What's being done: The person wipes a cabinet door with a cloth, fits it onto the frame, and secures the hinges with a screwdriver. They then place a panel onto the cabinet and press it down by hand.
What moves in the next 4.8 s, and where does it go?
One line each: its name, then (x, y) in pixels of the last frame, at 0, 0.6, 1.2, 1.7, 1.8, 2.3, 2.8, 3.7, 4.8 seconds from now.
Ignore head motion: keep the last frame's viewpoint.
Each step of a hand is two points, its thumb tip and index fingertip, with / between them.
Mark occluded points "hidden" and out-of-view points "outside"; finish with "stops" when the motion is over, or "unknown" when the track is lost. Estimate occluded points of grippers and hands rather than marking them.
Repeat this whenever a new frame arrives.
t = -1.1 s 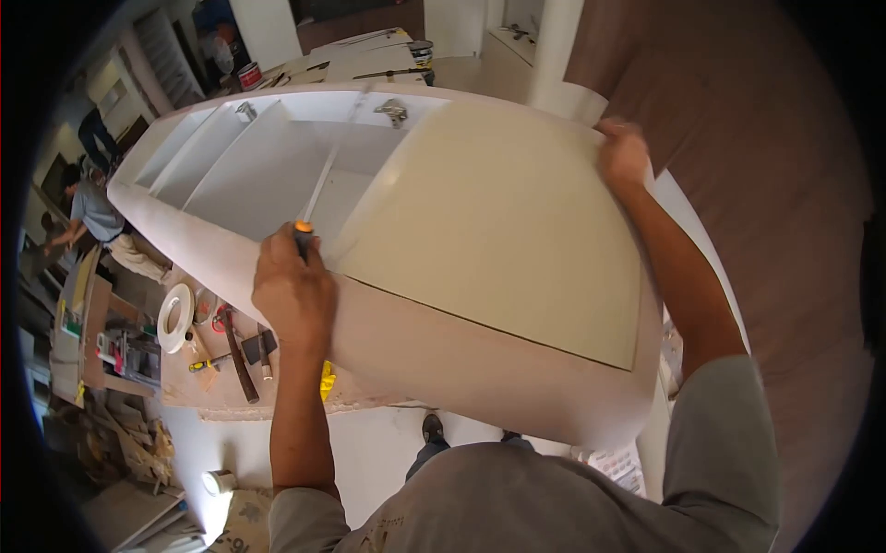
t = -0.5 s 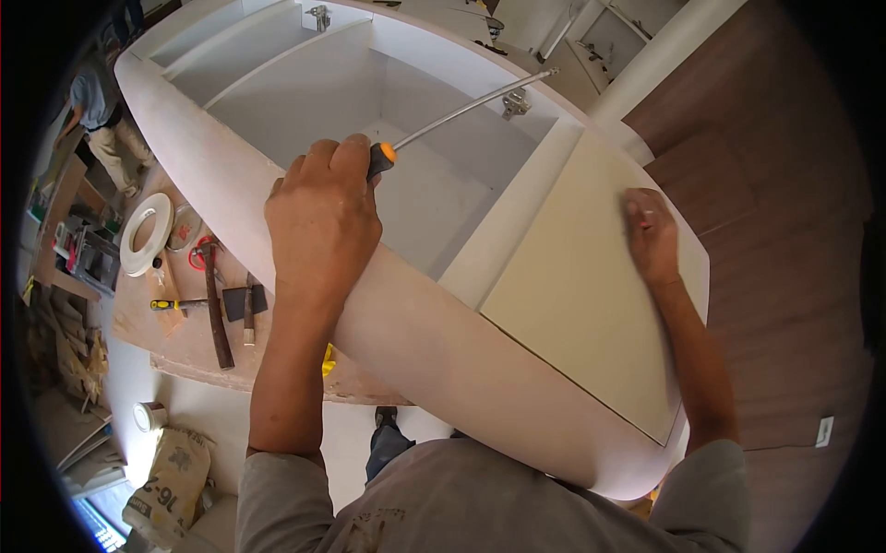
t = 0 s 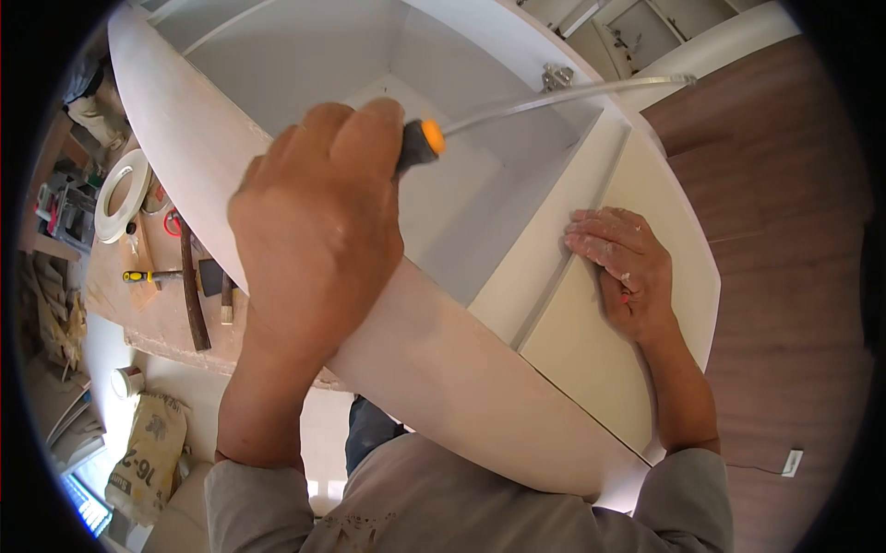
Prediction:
long screwdriver with black and orange handle: (464, 123) (464, 120) (472, 120) (439, 91) (438, 94) (415, 95) (613, 227) (604, 246) (649, 496)
left hand: (376, 164)/(384, 119) (393, 163)/(390, 134) (394, 167)/(391, 128) (381, 147)/(368, 117) (383, 147)/(372, 116) (388, 172)/(362, 137) (582, 280)/(569, 264) (594, 288)/(583, 302) (644, 482)/(644, 499)
right hand: (606, 259)/(576, 246) (612, 262)/(585, 238) (634, 153)/(629, 148) (693, 247)/(693, 248) (702, 283)/(700, 281) (660, 453)/(677, 433) (645, 477)/(647, 467) (617, 378)/(612, 379) (702, 163)/(693, 153)

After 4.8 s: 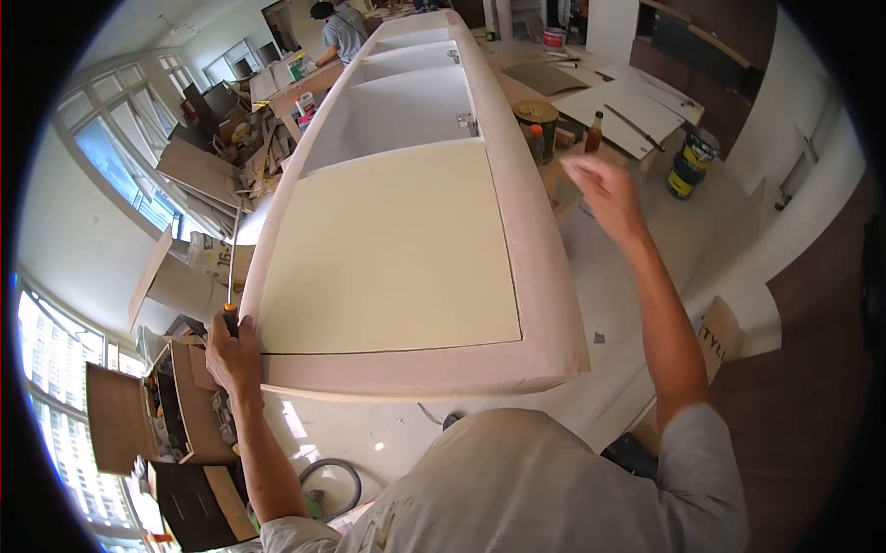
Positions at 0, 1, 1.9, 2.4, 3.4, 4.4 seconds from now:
long screwdriver with black and orange handle: (230, 290) (244, 296) (171, 388) (299, 430) (330, 453) (337, 460)
left hand: (245, 320)/(230, 313) (251, 324)/(236, 317) (192, 367)/(200, 368) (317, 430)/(317, 434) (352, 464)/(350, 464) (356, 466)/(353, 470)
right hand: (573, 173)/(569, 166) (468, 145)/(472, 139) (449, 145)/(453, 145) (455, 140)/(456, 139) (450, 355)/(457, 311) (496, 376)/(484, 351)

